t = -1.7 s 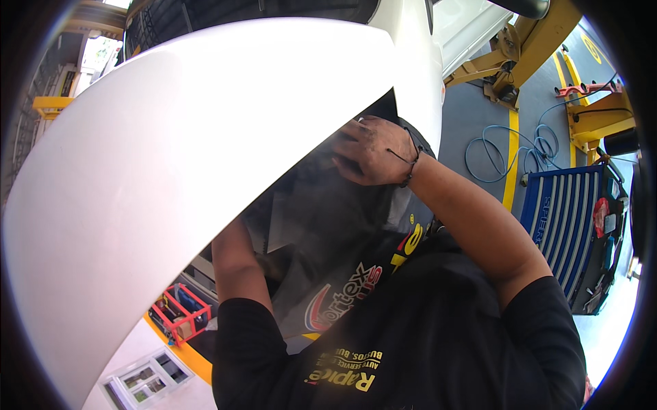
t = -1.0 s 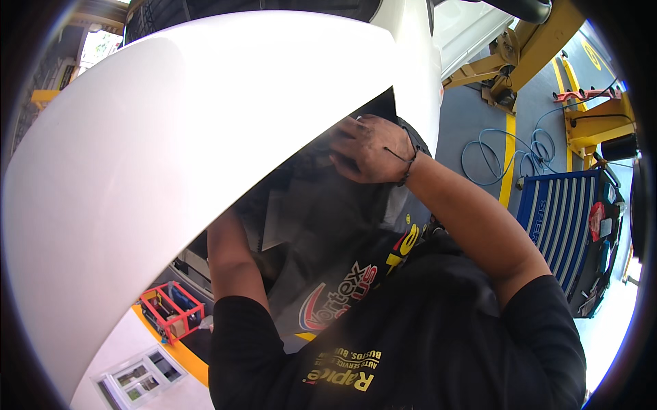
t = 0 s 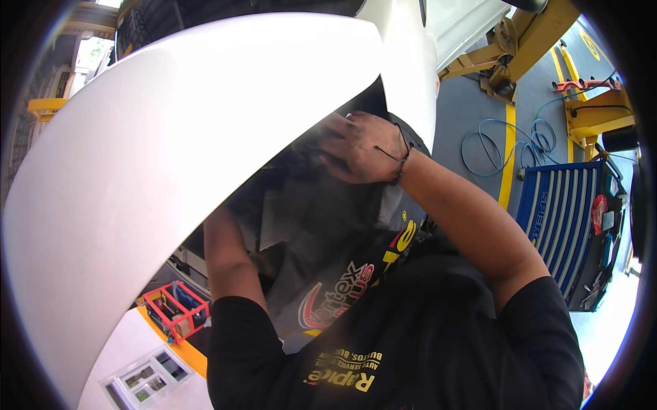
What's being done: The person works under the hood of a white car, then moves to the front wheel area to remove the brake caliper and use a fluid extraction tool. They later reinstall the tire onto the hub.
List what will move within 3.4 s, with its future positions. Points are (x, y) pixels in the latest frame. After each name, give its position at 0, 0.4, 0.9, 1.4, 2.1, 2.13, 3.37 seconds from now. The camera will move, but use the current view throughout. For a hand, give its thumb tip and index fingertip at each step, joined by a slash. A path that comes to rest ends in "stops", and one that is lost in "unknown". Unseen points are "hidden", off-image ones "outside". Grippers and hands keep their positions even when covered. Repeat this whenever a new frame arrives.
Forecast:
left hand: (218, 161)/(204, 147) (214, 161)/(205, 148) (213, 157)/(205, 143) (215, 158)/(206, 144) (218, 205)/(198, 196) (223, 212)/(203, 204) (429, 257)/(437, 214)
right hand: (328, 158)/(327, 146) (329, 157)/(328, 145) (329, 156)/(329, 145) (329, 158)/(330, 147) (275, 120)/(268, 112) (272, 110)/(265, 103) (477, 345)/(487, 329)

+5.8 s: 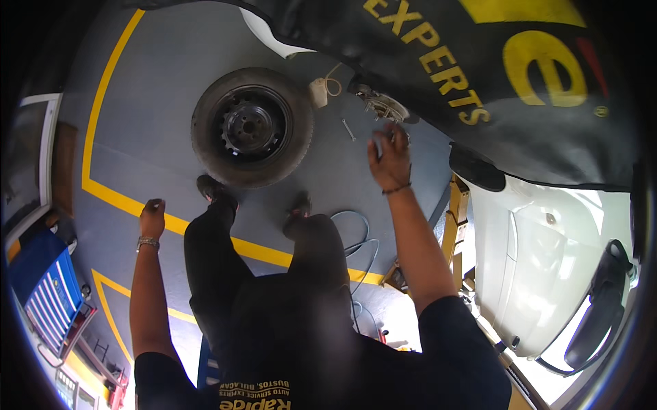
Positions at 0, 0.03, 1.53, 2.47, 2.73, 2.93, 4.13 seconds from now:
left hand: (164, 209)/(162, 208) (173, 192)/(171, 191) (391, 28)/(391, 37) (259, 167)/(254, 145) (250, 173)/(244, 152) (249, 175)/(244, 153) (258, 177)/(254, 153)
right hand: (371, 146)/(377, 134) (378, 119)/(384, 107) (401, 63)/(413, 59) (382, 87)/(404, 47) (384, 87)/(404, 48) stops

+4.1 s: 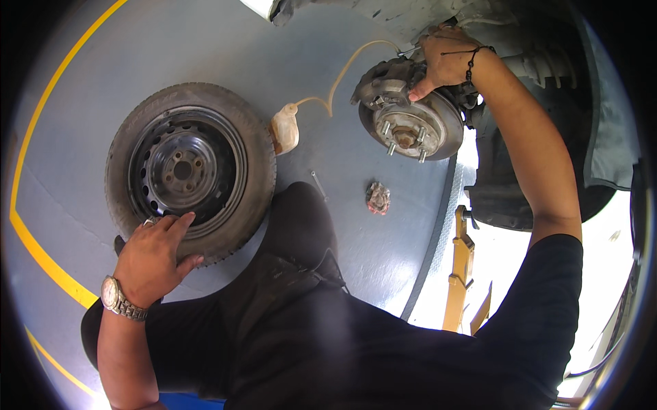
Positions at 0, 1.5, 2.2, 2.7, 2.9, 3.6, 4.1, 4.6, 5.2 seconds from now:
left hand: (194, 261)/(188, 214) (202, 261)/(196, 214) (199, 241)/(193, 196) (196, 241)/(192, 196) (199, 241)/(192, 194) (200, 257)/(195, 206) (203, 247)/(202, 199) (199, 251)/(195, 200) (198, 260)/(190, 206)
right hand: (422, 101)/(438, 55) (411, 36)/(433, 43) (365, 62)/(373, 62) (387, 45)/(405, 44) (411, 39)/(433, 39) (421, 55)/(442, 50) (407, 55)/(426, 49) (411, 56)/(429, 51) (399, 56)/(414, 51)

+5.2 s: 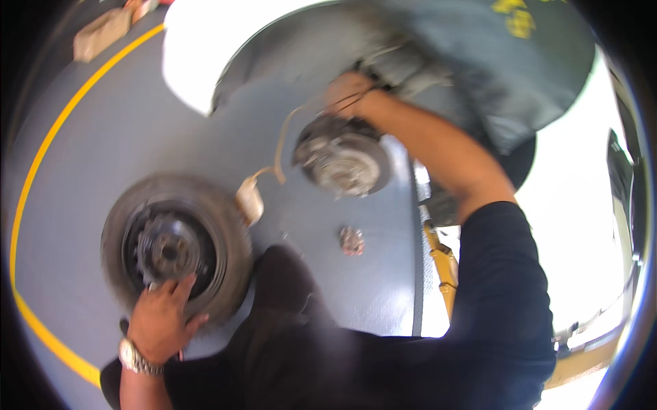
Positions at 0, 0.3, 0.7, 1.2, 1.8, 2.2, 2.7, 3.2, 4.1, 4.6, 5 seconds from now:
left hand: (201, 321)/(187, 278) (210, 309)/(201, 270) (186, 273)/(187, 247) (193, 338)/(177, 292) (193, 327)/(179, 282) (193, 323)/(180, 279) (187, 318)/(176, 275) (185, 325)/(170, 281) (192, 315)/(176, 276) (206, 327)/(190, 287) (208, 334)/(192, 293)
right hand: (327, 115)/(339, 105) (335, 128)/(339, 126) (310, 114)/(313, 106) (331, 114)/(329, 101) (330, 112)/(347, 98) (330, 112)/(351, 96) (332, 114)/(353, 96) (330, 102)/(351, 96) (306, 129)/(323, 116) (341, 103)/(358, 91) (334, 118)/(357, 102)

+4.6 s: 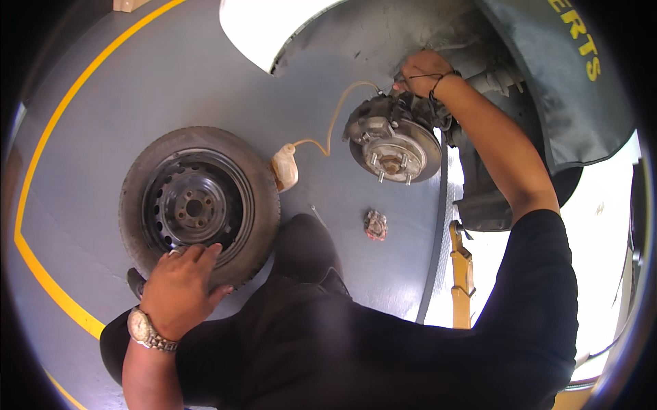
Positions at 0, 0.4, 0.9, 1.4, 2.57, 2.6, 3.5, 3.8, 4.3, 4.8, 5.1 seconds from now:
left hand: (224, 293)/(214, 249) (225, 300)/(215, 255) (223, 298)/(214, 252) (222, 305)/(210, 259) (210, 294)/(202, 248) (209, 294)/(201, 249) (204, 294)/(193, 248) stops
right hand: (396, 87)/(414, 79) (387, 100)/(412, 89) (392, 140)/(410, 94) (394, 140)/(407, 96) (393, 135)/(408, 102) (392, 136)/(408, 103) (394, 136)/(405, 91) (395, 135)/(404, 91) (395, 135)/(403, 90) (394, 135)/(403, 90) (393, 133)/(407, 96)

